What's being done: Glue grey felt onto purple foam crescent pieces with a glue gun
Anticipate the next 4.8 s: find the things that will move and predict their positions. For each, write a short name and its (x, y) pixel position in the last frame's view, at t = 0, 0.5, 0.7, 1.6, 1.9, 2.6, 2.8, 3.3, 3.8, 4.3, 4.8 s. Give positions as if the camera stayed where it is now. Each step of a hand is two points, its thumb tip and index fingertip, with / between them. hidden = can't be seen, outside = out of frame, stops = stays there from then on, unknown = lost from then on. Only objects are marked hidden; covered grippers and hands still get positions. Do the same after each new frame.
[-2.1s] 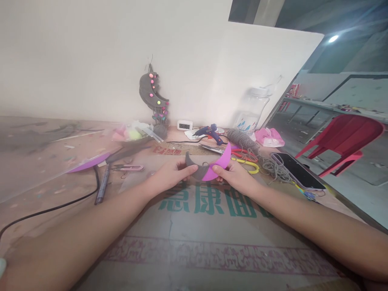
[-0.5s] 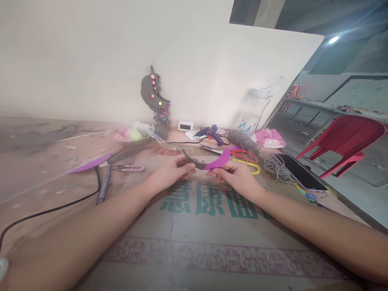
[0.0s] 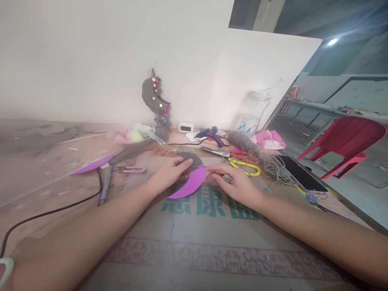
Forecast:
blue glue gun: (210, 133) (210, 133) (210, 133) (210, 133) (210, 133) (214, 126) (230, 131) (219, 172) (218, 175) (215, 177) (215, 177)
left hand: (194, 160)/(187, 174) (193, 161)/(188, 171) (191, 159)/(187, 171) (193, 161)/(188, 170) (191, 158)/(186, 167) (194, 161)/(189, 167) (194, 160)/(189, 167) (192, 161)/(187, 166) (189, 162)/(185, 168) (190, 162)/(186, 167) (190, 162)/(186, 164)
right hand: (214, 177)/(204, 171) (212, 174)/(212, 180) (215, 183)/(211, 187) (226, 149)/(224, 153) (224, 135)/(223, 139) (216, 136)/(219, 135) (224, 139)/(227, 148) (216, 180)/(222, 180) (215, 182)/(222, 181) stops

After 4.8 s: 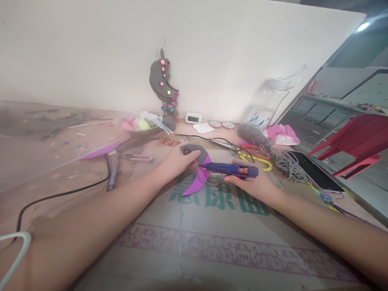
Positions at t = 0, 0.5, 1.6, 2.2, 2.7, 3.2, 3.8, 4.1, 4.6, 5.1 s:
blue glue gun: (232, 169) (233, 169) (236, 165) (237, 162) (238, 161) (258, 139) (222, 122) stops
right hand: (223, 177)/(234, 177) (224, 176)/(235, 176) (228, 172)/(232, 163) (229, 169)/(234, 161) (230, 168)/(233, 160) (250, 144)/(244, 158) (223, 125)/(223, 125) (223, 130)/(225, 131) (222, 155)/(226, 157) (215, 174)/(213, 171)

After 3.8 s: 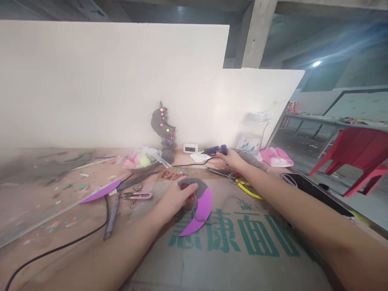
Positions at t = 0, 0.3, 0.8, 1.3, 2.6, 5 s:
purple and grey foam crescent: (204, 195) (204, 193) (203, 190) (203, 193) (205, 197) (209, 204)
left hand: (199, 184)/(194, 189) (199, 184)/(193, 191) (198, 182)/(193, 190) (198, 184)/(193, 193) (199, 189)/(195, 197) (205, 193)/(199, 201)
right hand: (217, 153)/(217, 153) (218, 158)/(220, 158) (217, 187)/(223, 188) (214, 208)/(212, 204) (216, 195)/(217, 196) unknown

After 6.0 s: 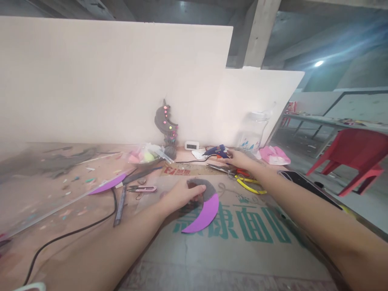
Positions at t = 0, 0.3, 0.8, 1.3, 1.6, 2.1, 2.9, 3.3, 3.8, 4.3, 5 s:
purple and grey foam crescent: (211, 198) (210, 199) (211, 200) (210, 199) (210, 200) (209, 197) (210, 192) (211, 188) (212, 193) (212, 194) (214, 197)
blue glue gun: (217, 151) (220, 144) (224, 116) (214, 147) (214, 151) stops
left hand: (208, 188)/(205, 192) (207, 188)/(206, 192) (207, 189)/(204, 193) (207, 188)/(205, 192) (208, 189)/(205, 193) (206, 184)/(201, 196) (204, 182)/(200, 186) (203, 180)/(198, 184) (204, 183)/(199, 187) (204, 185)/(200, 189) (206, 188)/(202, 191)
right hand: (223, 161)/(223, 154) (223, 154)/(224, 152) (228, 129)/(232, 130) (218, 155)/(218, 152) (218, 159)/(219, 156) (222, 177)/(217, 171) (213, 193)/(223, 204) (222, 168)/(218, 169) (217, 186)/(215, 182) (218, 187)/(217, 183) (219, 183)/(216, 183)

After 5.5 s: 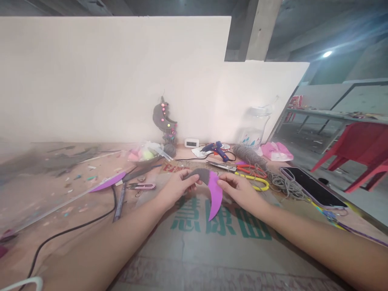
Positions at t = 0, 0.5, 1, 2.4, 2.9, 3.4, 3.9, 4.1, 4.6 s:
purple and grey foam crescent: (210, 179) (209, 185) (209, 188) (211, 181) (212, 179) (220, 168) (205, 186) (203, 184) (204, 191)
left hand: (200, 176)/(199, 182) (204, 185)/(211, 175) (206, 186)/(209, 188) (199, 177)/(197, 185) (199, 175)/(197, 182) (194, 170)/(192, 184) (198, 176)/(195, 187) (194, 174)/(191, 183) (197, 178)/(194, 185)
right hand: (217, 182)/(220, 188) (216, 185)/(225, 196) (215, 190)/(221, 199) (218, 179)/(224, 189) (215, 184)/(221, 193) (224, 175)/(226, 175) (218, 196)/(215, 193) (224, 178)/(219, 168) (222, 177)/(216, 177)

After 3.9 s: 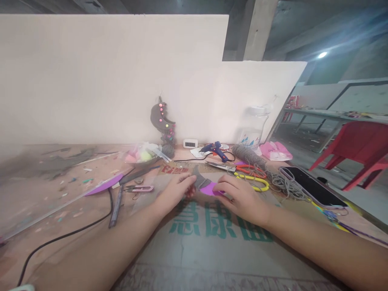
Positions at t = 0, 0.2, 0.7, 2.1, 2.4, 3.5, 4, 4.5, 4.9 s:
blue glue gun: (213, 148) (213, 148) (213, 148) (213, 148) (217, 145) (231, 189) stops
right hand: (217, 196)/(215, 193) (224, 178)/(219, 168) (222, 177)/(216, 177) (212, 157)/(214, 152) (216, 153)/(217, 152) (225, 196)/(229, 193) (223, 200)/(227, 196) (223, 201)/(226, 195) (223, 201)/(232, 198)

